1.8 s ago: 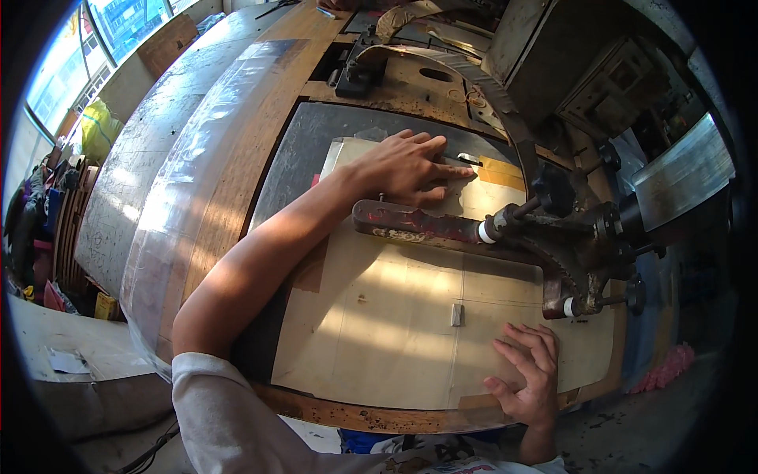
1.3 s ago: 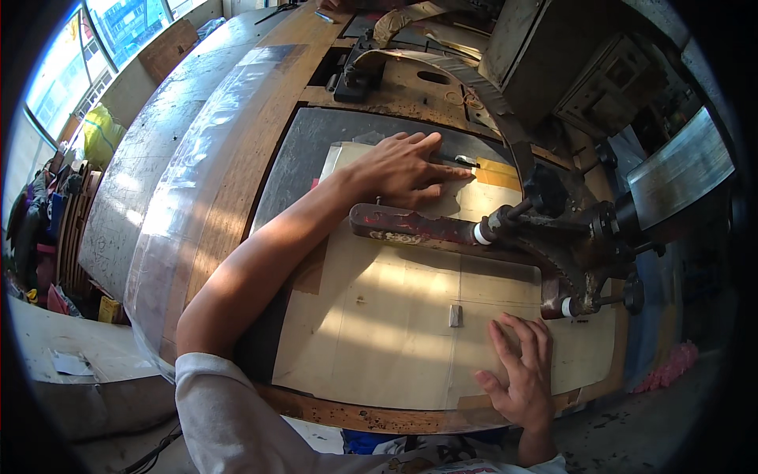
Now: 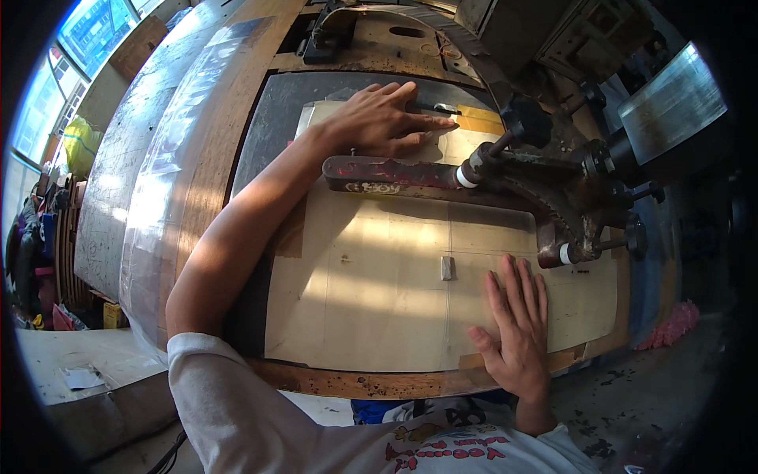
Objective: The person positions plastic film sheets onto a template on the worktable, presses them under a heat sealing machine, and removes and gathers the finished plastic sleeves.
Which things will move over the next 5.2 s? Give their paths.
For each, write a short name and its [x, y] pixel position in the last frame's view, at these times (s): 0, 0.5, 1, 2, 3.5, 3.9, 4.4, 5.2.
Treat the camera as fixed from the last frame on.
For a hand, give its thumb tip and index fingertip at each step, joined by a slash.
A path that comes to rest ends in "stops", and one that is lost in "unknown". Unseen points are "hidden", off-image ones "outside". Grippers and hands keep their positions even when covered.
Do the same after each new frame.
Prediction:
clear plastic sleeve: [486, 263] [485, 264] [486, 257] [487, 277] [488, 299] stops
left hand: [422, 137]/[449, 120] [416, 142]/[436, 119] [414, 130]/[444, 112] [417, 126]/[441, 109] [245, 104]/[257, 113] [364, 425]/[373, 420] [399, 354]/[399, 350] [400, 351]/[400, 348]

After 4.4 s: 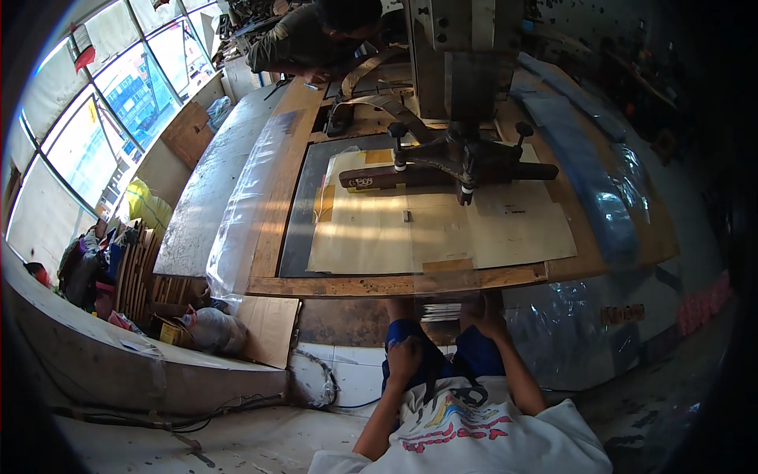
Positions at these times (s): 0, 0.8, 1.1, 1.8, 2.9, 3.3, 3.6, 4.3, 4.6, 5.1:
clear plastic sleeve: [442, 237] [442, 237] [442, 237] [442, 237] [442, 237] [442, 237] [443, 244] [443, 253] [447, 283] [531, 277]
left hand: [418, 340]/[419, 339] [418, 336]/[419, 336] [418, 337]/[419, 336] [419, 336]/[421, 336] [420, 331]/[418, 327] [425, 312]/[403, 298] [429, 304]/[420, 296] [428, 297]/[430, 299] [445, 329]/[448, 322] [531, 297]/[536, 290]
right hand: [466, 315]/[485, 286] [468, 313]/[488, 289] [468, 315]/[487, 291] [468, 315]/[487, 293] [470, 309]/[488, 286] [483, 315]/[494, 285] [492, 316]/[484, 309] [444, 252]/[446, 224] [467, 282]/[473, 274] [504, 319]/[521, 288]

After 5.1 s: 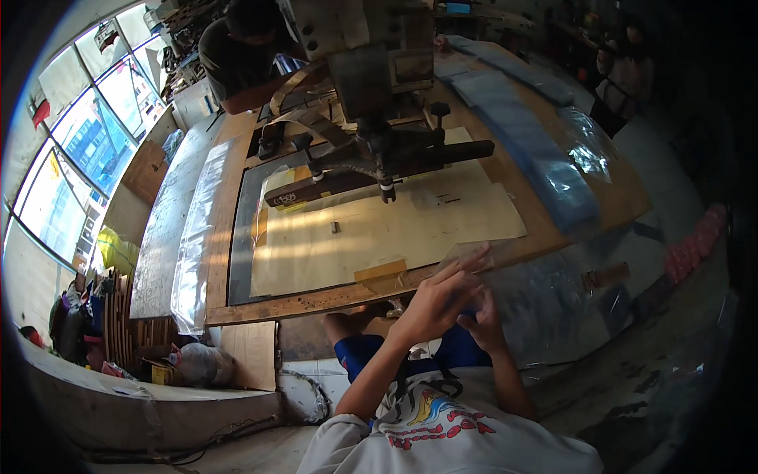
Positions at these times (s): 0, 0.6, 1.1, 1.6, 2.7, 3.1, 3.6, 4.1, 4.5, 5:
clear plastic sleeve: [464, 270] [569, 106] [554, 153] [550, 142] [553, 142] [553, 142] [553, 142] [553, 142] hidden hidden
left hand: [473, 290]/[477, 282] outside [557, 211]/[547, 186] [546, 171]/[530, 141] [561, 175]/[554, 156] [543, 173]/[536, 153] [553, 171]/[546, 153] stops
right hand: [457, 314]/[473, 278] [581, 236]/[579, 231] [594, 176]/[593, 177] [597, 195]/[596, 187] [558, 366]/[567, 352] [535, 347]/[536, 345] [534, 362]/[535, 356] [527, 343]/[528, 345] [533, 329]/[530, 326] [533, 330]/[535, 324]

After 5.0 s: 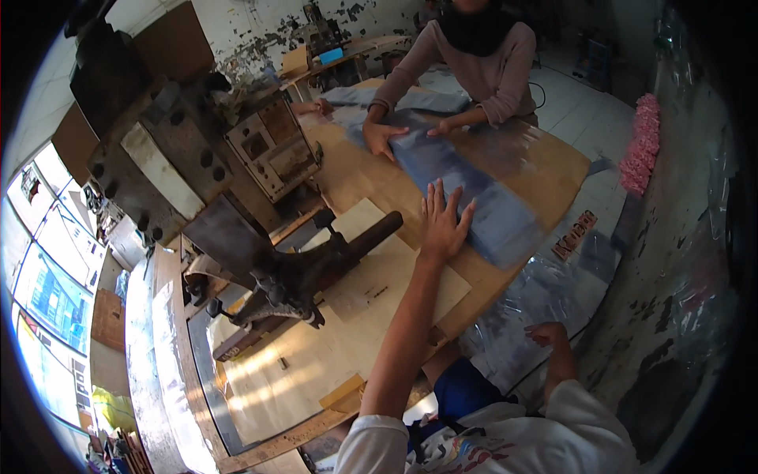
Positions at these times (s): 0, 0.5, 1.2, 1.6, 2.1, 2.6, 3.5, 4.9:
clear plastic sleeve: hidden hidden hidden hidden [170, 403] [261, 447] [359, 400] [359, 346]
left hand: [472, 201]/[458, 182] [460, 192]/[445, 163] [278, 443]/[266, 427] [211, 445]/[193, 450] [186, 429]/[185, 440] [305, 472]/[331, 457] [361, 424]/[336, 393] [400, 379]/[381, 372]
right hand: [528, 332]/[528, 323] [522, 335]/[522, 326] [526, 298]/[523, 292] [464, 395]/[446, 388] [362, 458]/[346, 454] [323, 460]/[301, 424] [390, 425]/[367, 385] [326, 355]/[320, 347]

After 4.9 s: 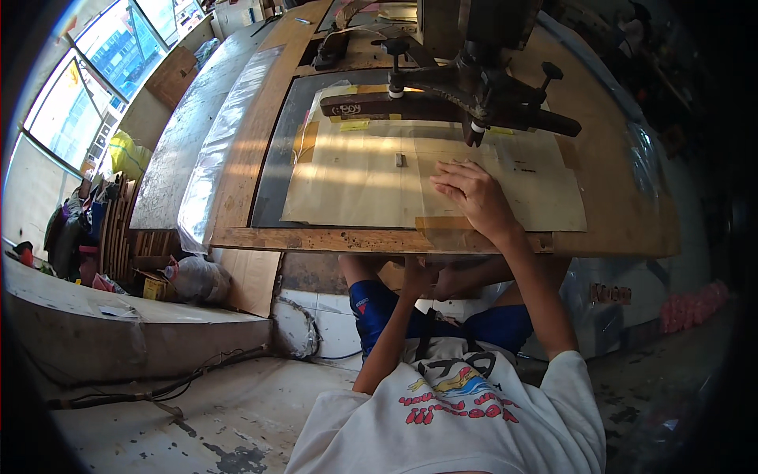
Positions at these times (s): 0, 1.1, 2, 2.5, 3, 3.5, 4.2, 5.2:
clear plastic sleeve: [452, 201] [445, 190] [445, 184] [447, 180] [460, 188] [454, 191] [452, 199] [466, 199]
left hand: [446, 261]/[434, 244] [421, 267]/[417, 259] [329, 214]/[336, 216] [368, 91]/[378, 82] [382, 97]/[402, 89] [386, 97]/[403, 90] [385, 94]/[398, 86] [384, 96]/[398, 84]
right hand: [440, 182]/[437, 171] [440, 203]/[444, 173] [435, 201]/[438, 166] [431, 215]/[435, 181] [428, 221]/[435, 184] [418, 222]/[430, 180] [433, 214]/[431, 192] [442, 233]/[444, 229]

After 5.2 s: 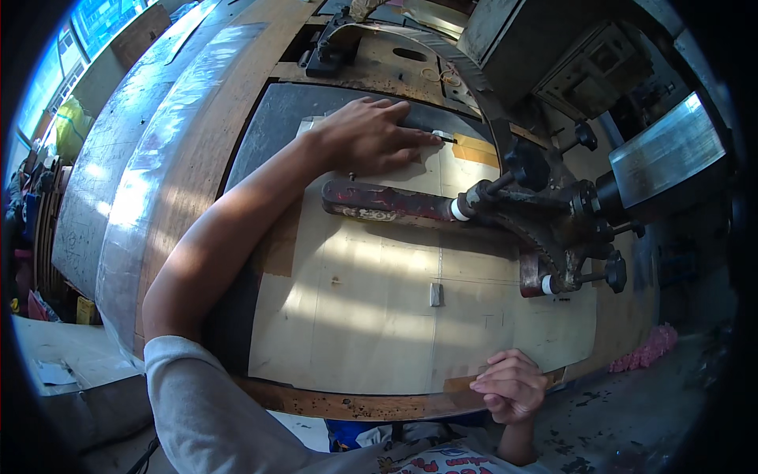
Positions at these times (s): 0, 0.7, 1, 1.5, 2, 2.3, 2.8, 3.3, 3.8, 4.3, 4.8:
clear plastic sleeve: [480, 302] [450, 299] [450, 299] [450, 299] [439, 293] [438, 289] [439, 282] [475, 381] [483, 471] outside [673, 283]
left hand: [414, 151]/[434, 134] [285, 9]/[284, 1] [66, 94]/[91, 58] [395, 384]/[388, 375] [392, 350]/[391, 337] [390, 346]/[387, 333] [397, 353]/[379, 341] [407, 388]/[401, 373] [444, 409]/[454, 362] [544, 396]/[551, 340] unknown
right hand: [475, 391]/[474, 381] [503, 434]/[504, 428] [470, 374]/[479, 373] [433, 322]/[447, 302] [425, 319]/[439, 299] [422, 318]/[436, 299] [425, 321]/[438, 301] [464, 384]/[444, 365] [470, 421]/[461, 411] outside/[502, 471] [641, 348]/[640, 333]

